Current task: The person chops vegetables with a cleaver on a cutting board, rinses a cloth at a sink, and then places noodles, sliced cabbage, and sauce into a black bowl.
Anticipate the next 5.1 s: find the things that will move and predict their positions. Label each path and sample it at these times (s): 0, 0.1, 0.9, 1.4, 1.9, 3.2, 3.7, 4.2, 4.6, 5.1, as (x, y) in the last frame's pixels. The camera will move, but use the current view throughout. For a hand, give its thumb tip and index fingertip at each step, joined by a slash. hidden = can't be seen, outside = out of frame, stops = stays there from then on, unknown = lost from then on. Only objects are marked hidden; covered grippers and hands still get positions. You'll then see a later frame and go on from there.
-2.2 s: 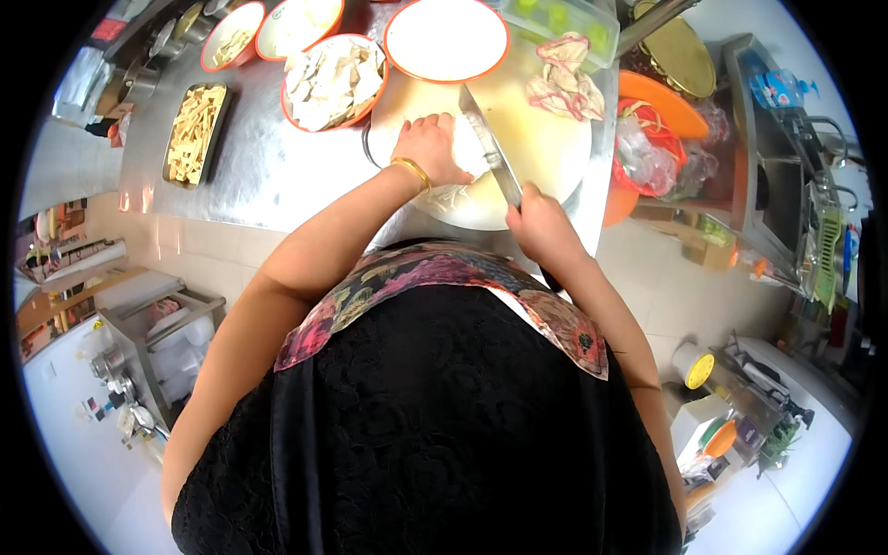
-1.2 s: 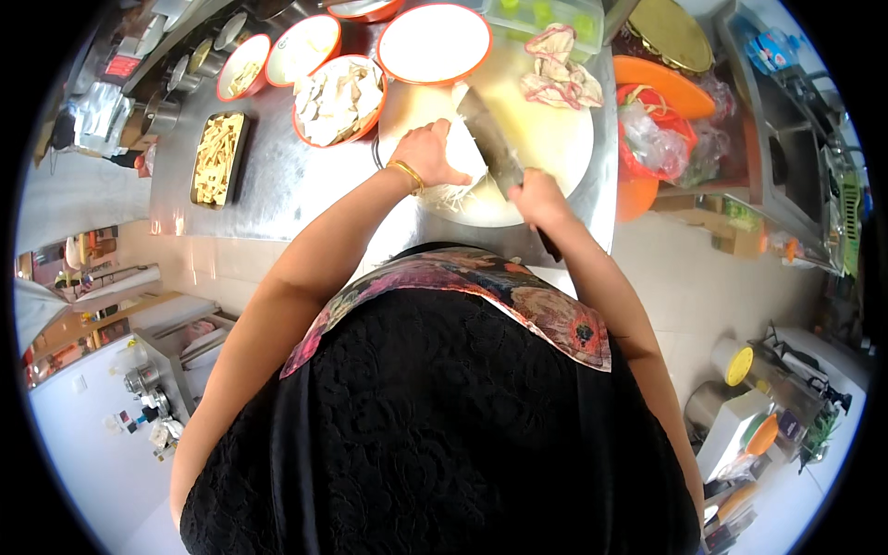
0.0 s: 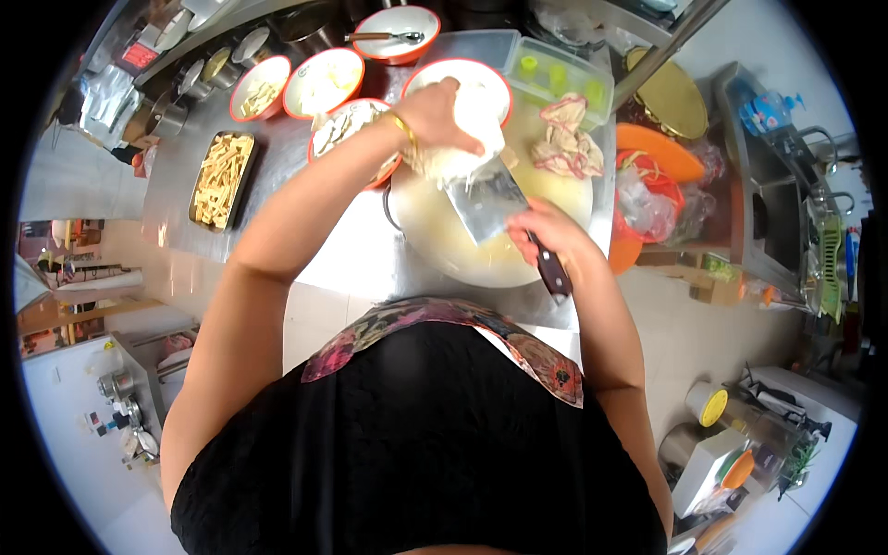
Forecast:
cleaver with dark handle: (491, 203) (483, 163) (511, 158) (582, 257) (564, 235) (515, 228) (547, 213) (679, 190) (702, 198) (725, 255)
bunch of white enoki mushrooms: (466, 133) (468, 95) (450, 100) stops
mushroom root trimmings: (505, 160) (505, 160) (505, 160) (505, 160) (516, 205) (480, 196) (534, 188) (639, 178) stops
left hand: (476, 150)/(450, 91) (474, 104)/(451, 61) (506, 120)/(521, 102) (456, 177)/(443, 152) (512, 169)/(524, 145) (476, 198)/(462, 167) (557, 196)/(536, 163) (646, 172)/(639, 152) (688, 228)/(694, 195) (601, 137)/(592, 115)
right hand: (511, 222)/(516, 223) (500, 169)/(507, 176) (535, 189)/(536, 199) (577, 299)/(579, 305) (559, 276)/(560, 282) (513, 262)/(520, 268) (541, 254)/(543, 248) (671, 218)/(674, 213) (696, 236)/(693, 233) (717, 291)/(717, 287)

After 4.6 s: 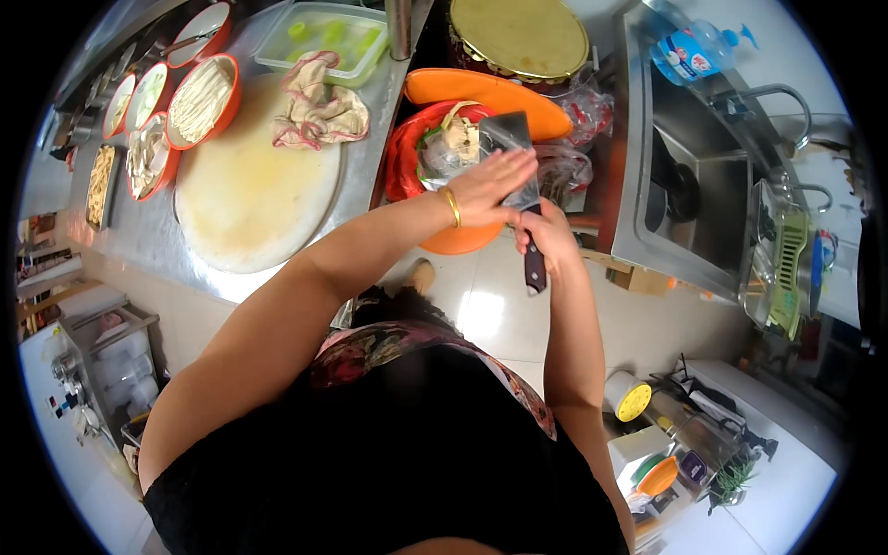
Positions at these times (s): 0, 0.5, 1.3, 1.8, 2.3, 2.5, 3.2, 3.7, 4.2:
cleaver with dark handle: (511, 155) (566, 241) (452, 243) (396, 253) (336, 232) (230, 218) (134, 214) (232, 206) (238, 197)
beige and pink cloth: (318, 105) (311, 101) (284, 220) (242, 251) (226, 263) (226, 265) (141, 227) (130, 249) (417, 252)
left hand: (516, 200)/(530, 154) (360, 95)/(340, 72) (265, 243)/(272, 227) (230, 276)/(226, 263) (237, 283)/(229, 282) (222, 277)/(221, 266) (112, 219)/(111, 192) (102, 263)/(101, 234) (402, 233)/(445, 226)
right hand: (519, 211)/(517, 207) (564, 291)/(565, 285) (475, 302)/(477, 291) (430, 314)/(435, 302) (376, 286)/(380, 271) (284, 272)/(278, 236) (181, 283)/(181, 264) (280, 242)/(263, 219) (405, 289)/(436, 237)

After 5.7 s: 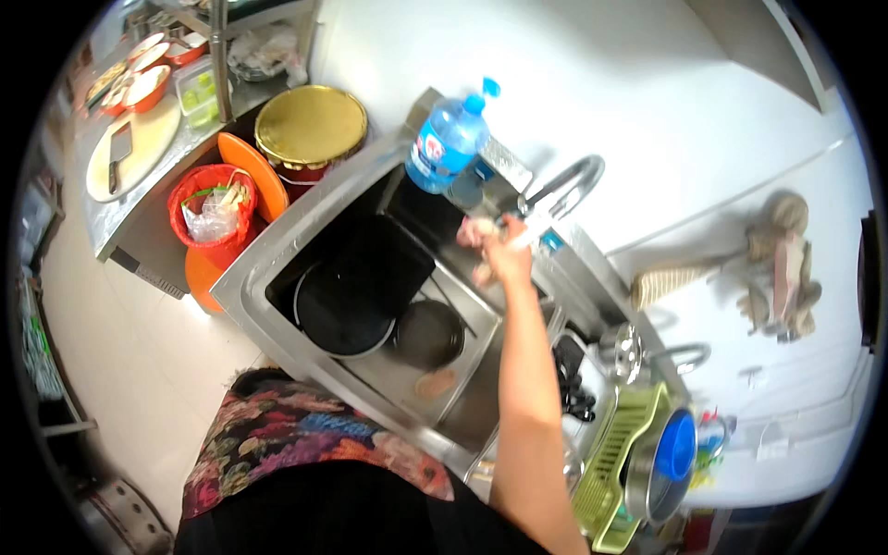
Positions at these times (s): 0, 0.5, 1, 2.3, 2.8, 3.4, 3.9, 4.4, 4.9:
beige and pink cloth: (479, 239) (439, 285) (415, 298) (449, 301) (462, 278) (431, 280) (434, 276) (440, 301) (426, 305)
right hand: (484, 227)/(504, 208) (453, 252)/(436, 250) (441, 252)/(441, 246) (480, 261)/(473, 263) (492, 253)/(484, 245) (495, 231)/(488, 227) (474, 248)/(450, 254) (435, 295)/(418, 278) (429, 307)/(434, 283)

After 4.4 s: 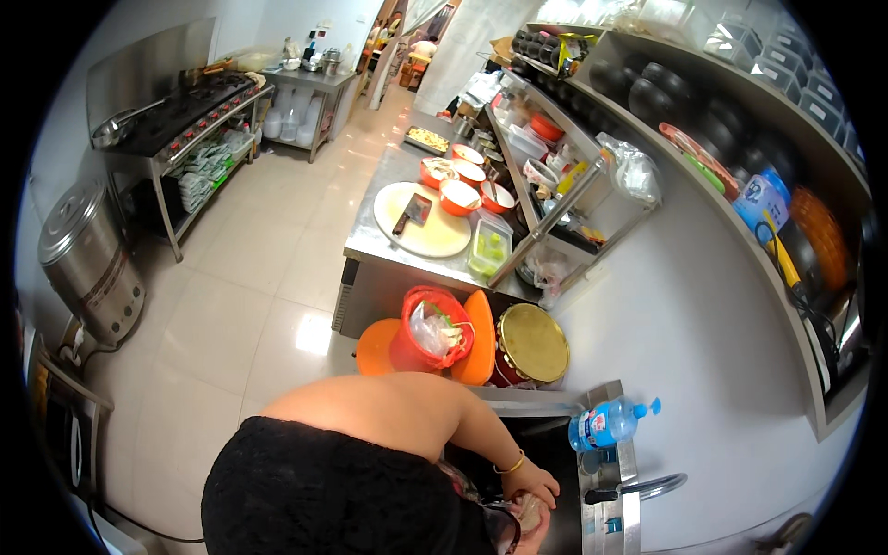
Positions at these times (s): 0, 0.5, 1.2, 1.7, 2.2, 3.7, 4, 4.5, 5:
beige and pink cloth: (527, 511) (515, 506) (537, 503) (553, 500) (451, 421) (385, 154) (388, 172) (404, 164) (404, 164)
left hand: (517, 496)/(548, 504) (510, 503)/(535, 494) (509, 499)/(523, 497) (526, 506)/(528, 502) (464, 405)/(459, 407) (317, 150)/(317, 150) (298, 147)/(295, 148) (339, 123)/(341, 122) (340, 137)/(341, 136)
right hand: (534, 503)/(528, 489) (519, 509)/(538, 497) (509, 499)/(527, 492) (550, 489)/(564, 486) (454, 436)/(465, 410) (403, 154)/(397, 159) (382, 183)/(397, 179) (418, 154)/(422, 161) (415, 173)/(421, 174)

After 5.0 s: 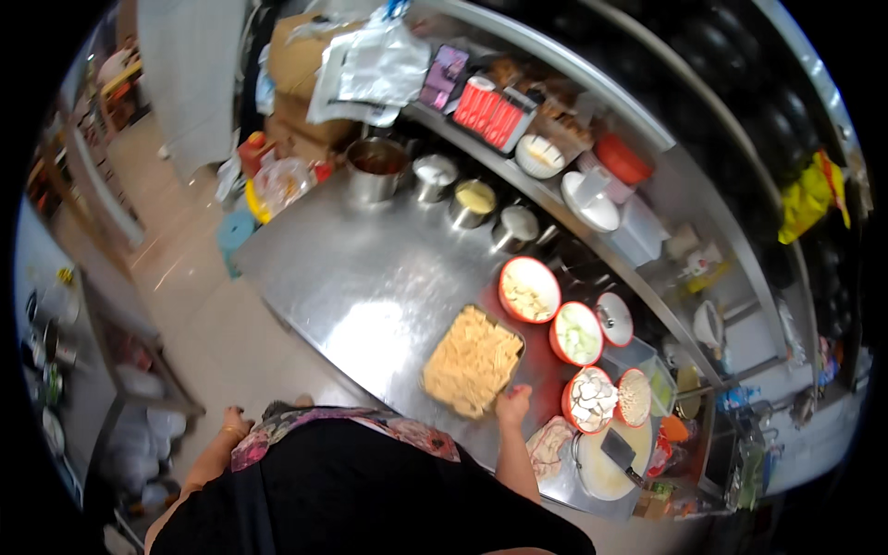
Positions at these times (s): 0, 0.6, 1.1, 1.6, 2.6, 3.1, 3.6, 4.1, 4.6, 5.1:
metal tray of tofu skin sticks: (473, 362) (508, 380) stops
black bowl: hidden hidden (707, 122) (740, 192) (400, 292) stops
steel fridge door: hidden hidden hidden hidden (218, 362) (215, 355) (212, 349) (230, 332) (230, 332) hidden
clear plastic food bag: hidden hidden hidden hidden hidden (347, 284) (317, 326) (274, 395) (344, 329) (390, 270)
portion of mixed vegetables and seaweed: hidden hidden hidden hidden hidden hidden hidden (282, 404) (343, 334) (390, 282)
left hand: (252, 418)/(241, 406) (243, 357)/(237, 350) (225, 431)/(214, 426) (284, 339)/(294, 353) (179, 372)/(170, 368) unknown
right hand: (502, 390)/(517, 386) (704, 157)/(720, 146) (705, 135)/(722, 110) (749, 213)/(770, 189) (319, 386)/(307, 376) (337, 291)/(347, 283) (318, 326)/(317, 326) (286, 367)/(288, 371) (363, 329)/(365, 320) (450, 276)/(453, 264)

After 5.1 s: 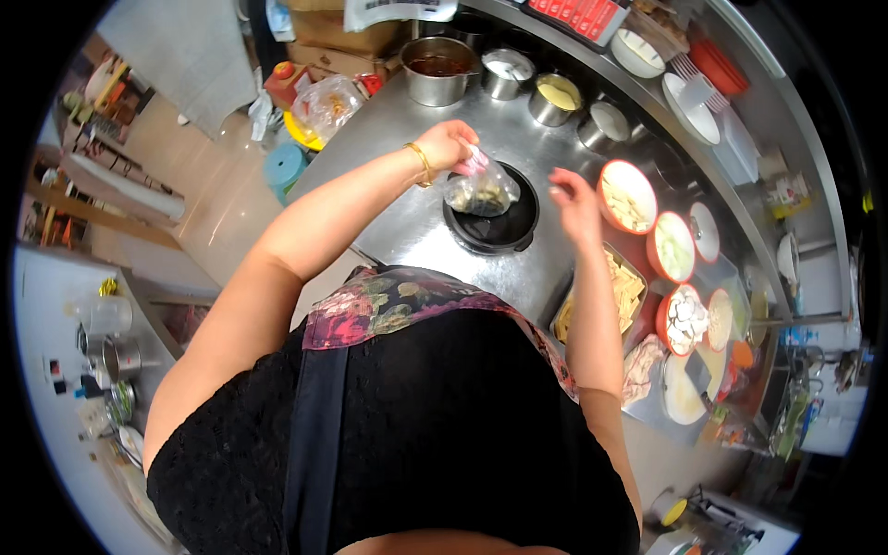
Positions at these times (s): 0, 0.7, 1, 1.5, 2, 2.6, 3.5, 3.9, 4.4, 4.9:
clear plastic food bag: (480, 186) (502, 192) (520, 191) (514, 173) (513, 162) (613, 293) (728, 374) hidden hidden hidden
portion of mixed vegetables and seaweed: (480, 198) (500, 205) (501, 216) (493, 207) stops
left hand: (472, 142)/(474, 135) (509, 149)/(511, 153) (499, 184)/(504, 180) (471, 171)/(487, 168) (508, 144)/(512, 144) (605, 285)/(611, 284) (450, 254)/(451, 239) (423, 279)/(422, 262) (415, 296)/(412, 280) (419, 241)/(402, 259)
right hand: (549, 189)/(551, 174) (546, 204)/(544, 193) (559, 186)/(553, 182) (544, 187)/(542, 175) (506, 193)/(548, 150) (621, 321)/(634, 297) (742, 360)/(746, 359) (715, 309)/(723, 300) (723, 311)/(725, 310) (749, 339)/(755, 333)

